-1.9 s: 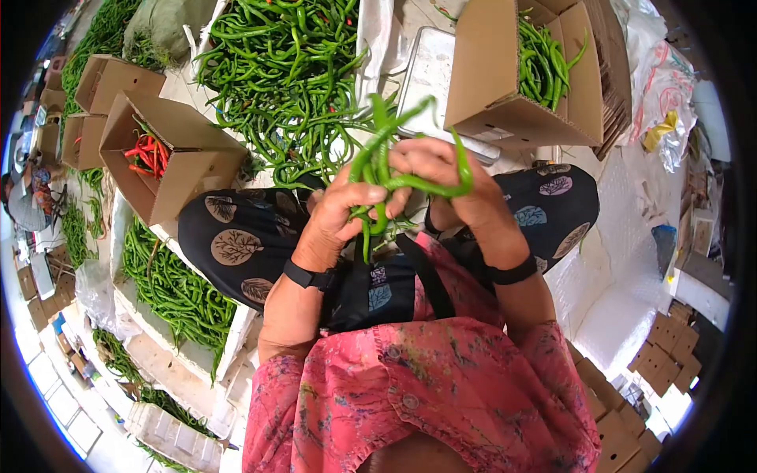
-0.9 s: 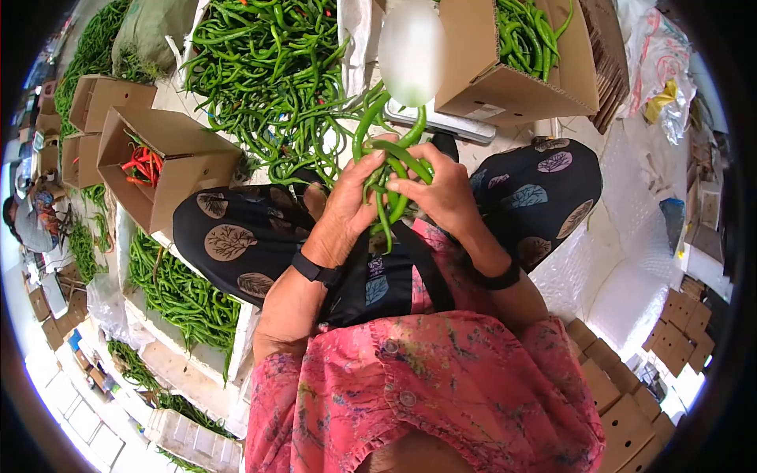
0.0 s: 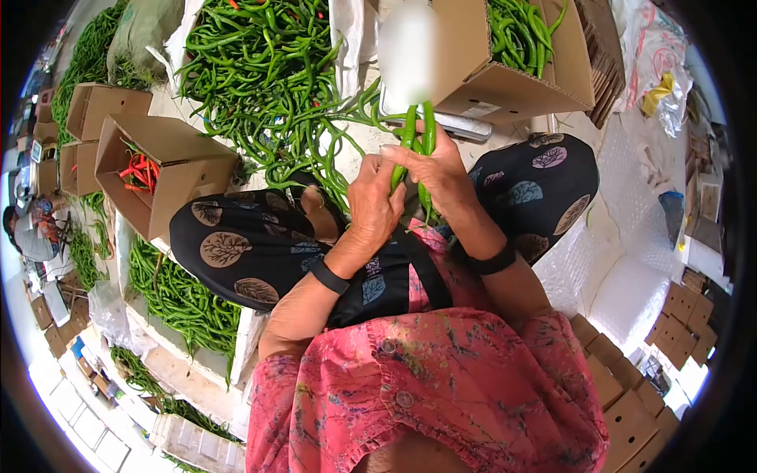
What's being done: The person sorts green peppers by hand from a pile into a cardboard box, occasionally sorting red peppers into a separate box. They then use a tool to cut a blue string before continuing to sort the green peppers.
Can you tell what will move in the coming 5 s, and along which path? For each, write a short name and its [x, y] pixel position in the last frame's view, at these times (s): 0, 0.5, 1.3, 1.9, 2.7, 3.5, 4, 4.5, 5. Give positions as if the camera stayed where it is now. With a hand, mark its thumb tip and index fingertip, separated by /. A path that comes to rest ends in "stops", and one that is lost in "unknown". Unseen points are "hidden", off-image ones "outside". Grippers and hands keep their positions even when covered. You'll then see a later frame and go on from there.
bunch of green peppers: [412, 160] [414, 155] [450, 143] [389, 176] [465, 143] [633, 94] hidden hidden hidden
left hand: [399, 185]/[397, 150] [386, 167]/[395, 157] [392, 178]/[407, 169] [297, 136]/[309, 115] [384, 214]/[383, 179] [373, 202]/[377, 164] [190, 145]/[192, 130] [268, 164]/[269, 161] [263, 119]/[262, 115]
right hand: [391, 146]/[400, 127] [416, 137]/[407, 125] [452, 146]/[446, 114] [388, 207]/[395, 171] [488, 113]/[449, 97] [657, 74]/[628, 32] outside [356, 133]/[354, 136] [343, 144]/[349, 143]

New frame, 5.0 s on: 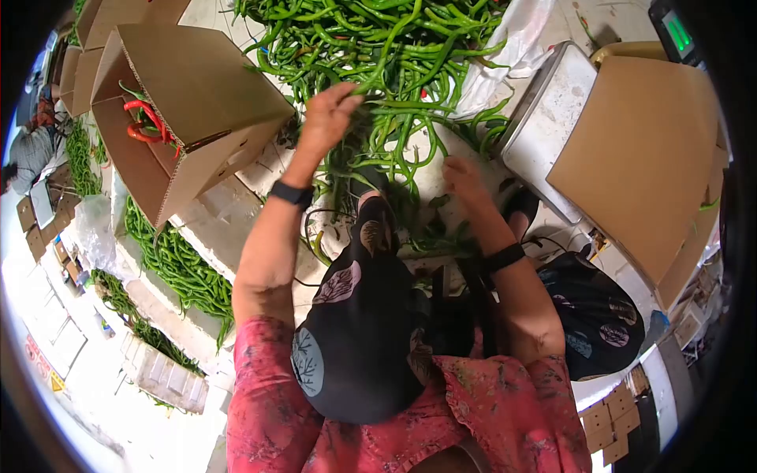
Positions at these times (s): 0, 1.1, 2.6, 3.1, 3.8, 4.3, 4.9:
bunch of green peppers: hidden hidden [415, 86] [403, 116] [373, 97] [318, 55] hidden
curved dark green pepper: hidden hidden hidden hidden [360, 164] [285, 136] hidden
left hand: [357, 98]/[355, 89] [341, 180]/[352, 161] [388, 100]/[393, 70] [405, 151]/[387, 111] [377, 102]/[370, 77] [291, 23]/outside unknown
right hand: [442, 168]/[445, 162] [452, 151]/[452, 145] [434, 147]/[429, 143] [415, 141]/[413, 117] [392, 153]/[400, 91] [415, 215]/[399, 180] [560, 443]/[558, 398]

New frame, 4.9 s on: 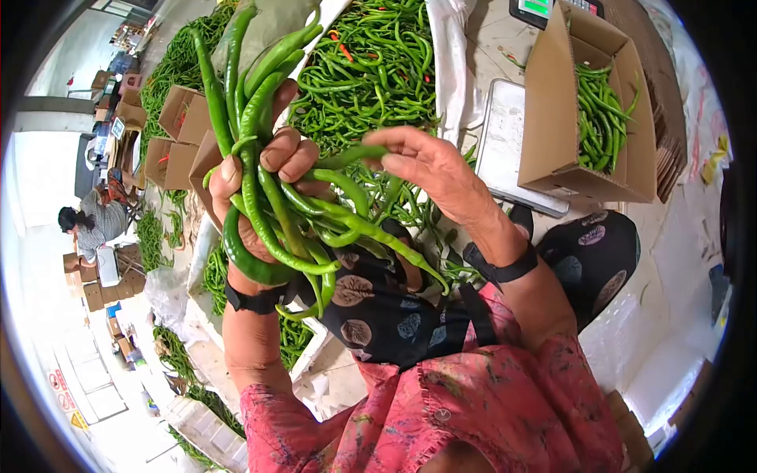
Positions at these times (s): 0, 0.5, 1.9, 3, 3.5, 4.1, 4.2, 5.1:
bunch of green peppers: [270, 177] [364, 239] [383, 246] [396, 244] [424, 247] [406, 258] [415, 258] [404, 240]
long green pepper: [355, 155] [481, 211] [554, 188] hidden hidden hidden hidden hidden
curved dark green pepper: [246, 263] [348, 304] [361, 289] [383, 285] [416, 282] [386, 299] [398, 296] [414, 269]
left hand: [228, 167]/[296, 82] [331, 236]/[367, 168] [355, 230]/[382, 187] [375, 226]/[398, 190] [417, 233]/[428, 212] [390, 244]/[414, 201] [404, 244]/[428, 209] [405, 229]/[403, 214]
right hand: [386, 159]/[367, 142] [494, 206]/[475, 203] [574, 210]/[564, 188] [496, 263]/[494, 251] [447, 256]/[457, 254] [493, 232]/[494, 219] [480, 242]/[478, 217] [429, 187]/[433, 184]

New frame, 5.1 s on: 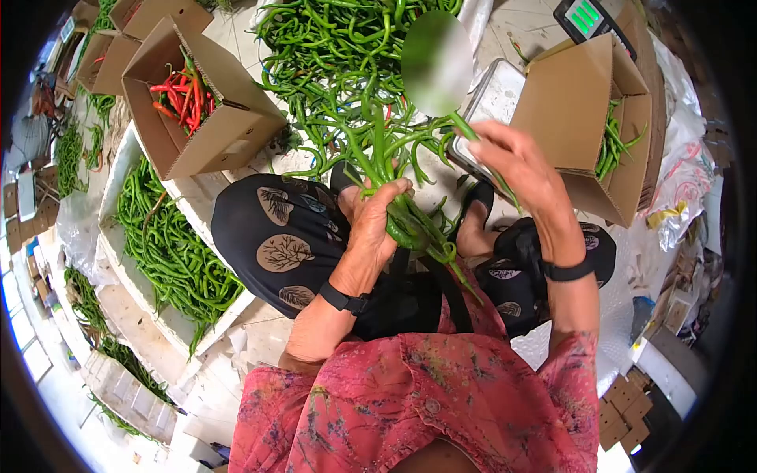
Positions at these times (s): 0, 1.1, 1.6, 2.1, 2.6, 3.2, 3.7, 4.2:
bunch of green peppers: [396, 195] [426, 204] [445, 205] [445, 207] [426, 199] [454, 209] [465, 232] [455, 241]
curved dark green pepper: [402, 232] [412, 231] [432, 230] [441, 252] [425, 233] [448, 260] [443, 272] [415, 278]
left hand: [404, 182]/[399, 163] [416, 169]/[431, 148] [439, 173]/[438, 159] [444, 185]/[451, 170] [421, 173]/[424, 146] [462, 207]/[459, 190] [464, 219]/[467, 193] [446, 202]/[473, 213]
right hand: [473, 144]/[467, 142] [495, 212]/[480, 215] [483, 220]/[467, 217] [462, 233]/[456, 210] [485, 222]/[478, 217] [523, 228]/[522, 213] [614, 185]/[603, 172] [515, 220]/[509, 213]

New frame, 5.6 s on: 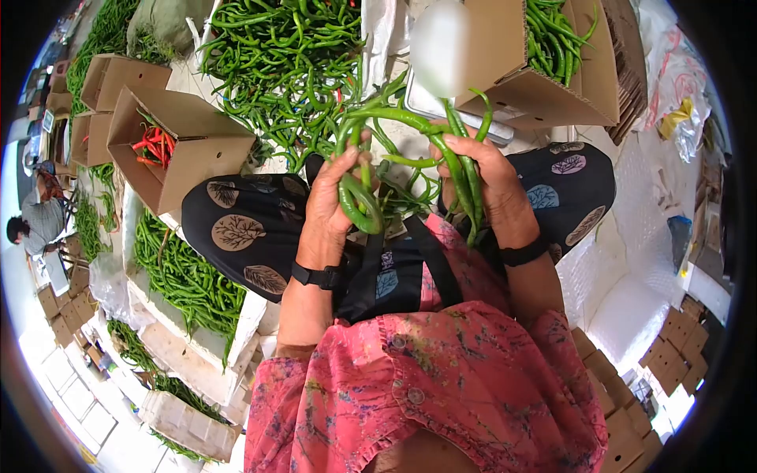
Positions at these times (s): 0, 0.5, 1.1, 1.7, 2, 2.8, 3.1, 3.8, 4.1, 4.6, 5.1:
bunch of green peppers: [408, 154] [408, 156] [403, 153] [394, 157] [402, 162] [651, 140] hidden hidden hidden hidden hidden
curved dark green pepper: [361, 215] [394, 229] [368, 213] [370, 208] [383, 215] [348, 226] [358, 239] [380, 252] [374, 241] [385, 236] [345, 215]
slender green pepper: hidden hidden hidden hidden hidden hidden [387, 123] [415, 126] hidden hidden hidden
light green pepper: hidden hidden hidden hidden hidden hidden hidden hidden [338, 135] [356, 160] [408, 125]
left hand: [352, 149]/[367, 136] [389, 162]/[382, 143] [332, 147]/[339, 126] [331, 148]/[325, 124] [359, 146]/[356, 117] [372, 160]/[365, 139] [371, 156]/[393, 142] [364, 161]/[393, 155] [339, 155]/[369, 145] [337, 152]/[361, 137] [261, 161]/[299, 136]
right hand: [449, 136]/[430, 126] [434, 146]/[416, 134] [446, 169]/[417, 142] [445, 177]/[423, 154] [442, 164]/[417, 146] [674, 127]/[630, 76] [608, 35]/[593, 30] [408, 128]/[400, 125] [450, 147]/[454, 133] [386, 157]/[366, 167] [446, 100]/[412, 106]

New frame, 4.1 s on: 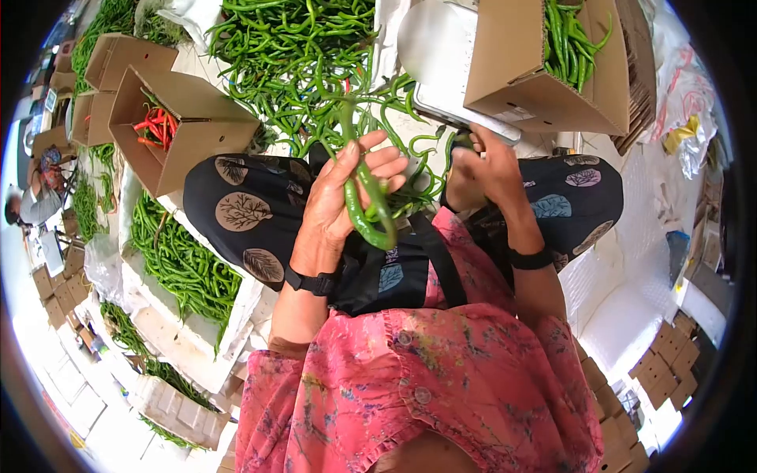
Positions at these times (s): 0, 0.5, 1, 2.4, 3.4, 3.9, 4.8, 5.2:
curved dark green pepper: [376, 234] [388, 230] [348, 206] [136, 145] stops
light green pepper: [348, 124] [366, 150] [422, 118] hidden hidden hidden hidden hidden
bunch of green peppers: hidden hidden hidden hidden [317, 101] [300, 95] [335, 113] [334, 115]
left hand: [348, 145]/[379, 136] [347, 141]/[372, 127] [268, 145]/[309, 122] [309, 159]/[306, 144] [329, 122]/[323, 101] [304, 106]/[306, 100] [337, 126]/[336, 120] [341, 114]/[340, 111]
right hand: [460, 144]/[464, 130] [397, 149]/[375, 158] [463, 96]/[427, 99] [406, 143]/[400, 145] [389, 134]/[405, 108] [382, 142]/[393, 131] [355, 121]/[362, 111] [342, 134]/[349, 113]

